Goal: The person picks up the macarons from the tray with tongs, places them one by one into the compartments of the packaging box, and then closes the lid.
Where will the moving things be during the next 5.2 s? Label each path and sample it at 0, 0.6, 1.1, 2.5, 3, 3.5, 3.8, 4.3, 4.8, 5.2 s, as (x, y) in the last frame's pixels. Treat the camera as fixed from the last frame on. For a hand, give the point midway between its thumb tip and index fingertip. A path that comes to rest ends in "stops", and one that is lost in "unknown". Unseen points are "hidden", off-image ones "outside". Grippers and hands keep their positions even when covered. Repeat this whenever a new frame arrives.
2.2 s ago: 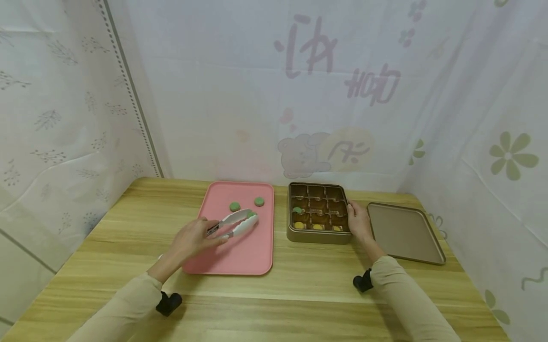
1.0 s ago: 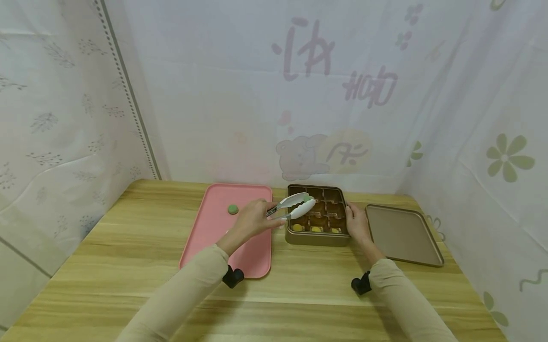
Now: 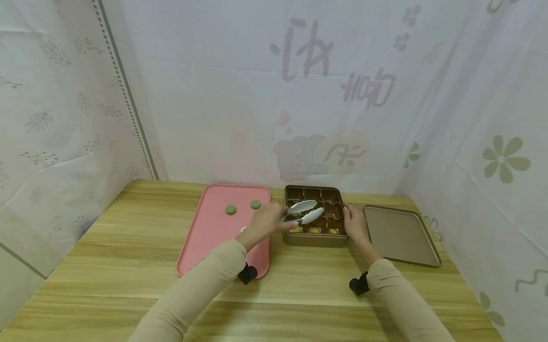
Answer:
metal tongs with white tips: (284, 217) (278, 215) (232, 221) (197, 224) (196, 225) (199, 222) (205, 218) (225, 210) (248, 203) (260, 202)
green macaron: (230, 209) (230, 209) hidden (230, 208) (231, 208) (233, 204) (238, 198) (259, 191) (281, 186) (291, 188)
left hand: (287, 220) (278, 217) (233, 223) (194, 230) (196, 226) (197, 228) (203, 225) (224, 217) (250, 207) (260, 208)

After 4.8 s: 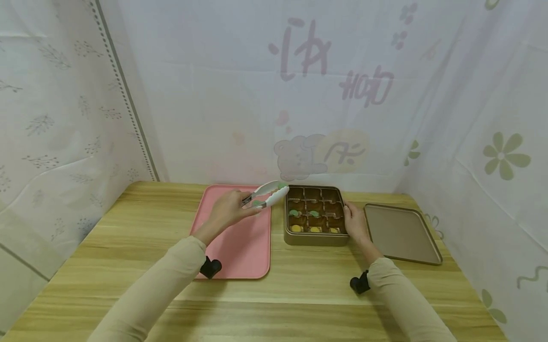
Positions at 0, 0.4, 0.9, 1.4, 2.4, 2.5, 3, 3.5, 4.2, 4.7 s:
metal tongs with white tips: (248, 203) (260, 202) (268, 201) (270, 202) (244, 209) (235, 211) (221, 217) stops
green macaron: (281, 185) (291, 187) (296, 190) (295, 193) (295, 200) stops
left hand: (250, 207) (260, 207) (265, 208) (268, 208) (244, 215) (234, 217) (219, 223) stops

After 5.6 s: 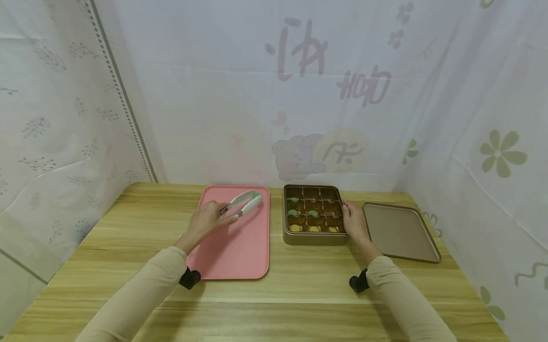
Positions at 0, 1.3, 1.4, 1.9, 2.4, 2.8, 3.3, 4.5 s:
metal tongs with white tips: (226, 213) (270, 202) (275, 202) (285, 204) (286, 205) (285, 205) (280, 202) (152, 234)
green macaron: (255, 195) (300, 185) (304, 186) (312, 190) (312, 193) (312, 196) stops
left hand: (222, 221) (271, 204) (276, 202) (284, 210) (284, 211) (284, 212) (281, 206) (151, 231)

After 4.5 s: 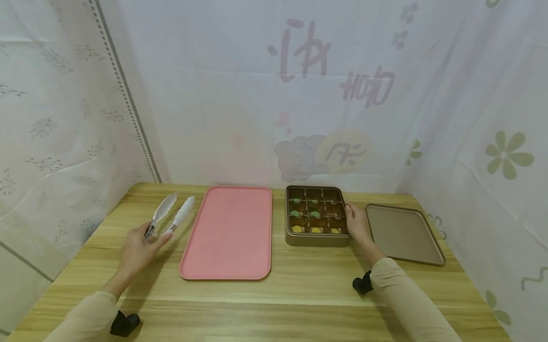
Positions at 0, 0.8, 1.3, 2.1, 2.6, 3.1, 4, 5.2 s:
metal tongs with white tips: (155, 234) (133, 246) (132, 247) (130, 251) stops
left hand: (154, 230) (129, 248) (130, 233) (311, 226) (351, 244) (364, 242) (366, 241) (357, 242)
right hand: (341, 205) (341, 203) (344, 201) (427, 229) (436, 247) (437, 251) (437, 255) (428, 246)

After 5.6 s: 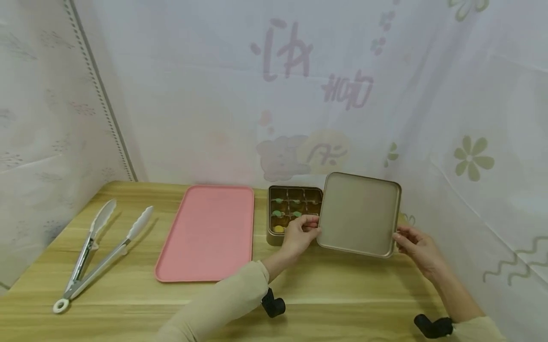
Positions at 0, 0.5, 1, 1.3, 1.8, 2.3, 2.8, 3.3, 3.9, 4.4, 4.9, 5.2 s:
square gold tin lid: (359, 215) (345, 213) (338, 216) (328, 222) (314, 221) (305, 211) (303, 204) (299, 205) stops
left hand: (316, 226) (296, 220) (282, 214) (277, 210) (270, 215) (267, 208) (267, 200) (265, 201) stops
right hand: (390, 233) (373, 228) (367, 226) (359, 222) (342, 219) (331, 212) (326, 205) (322, 206) (320, 208) stops

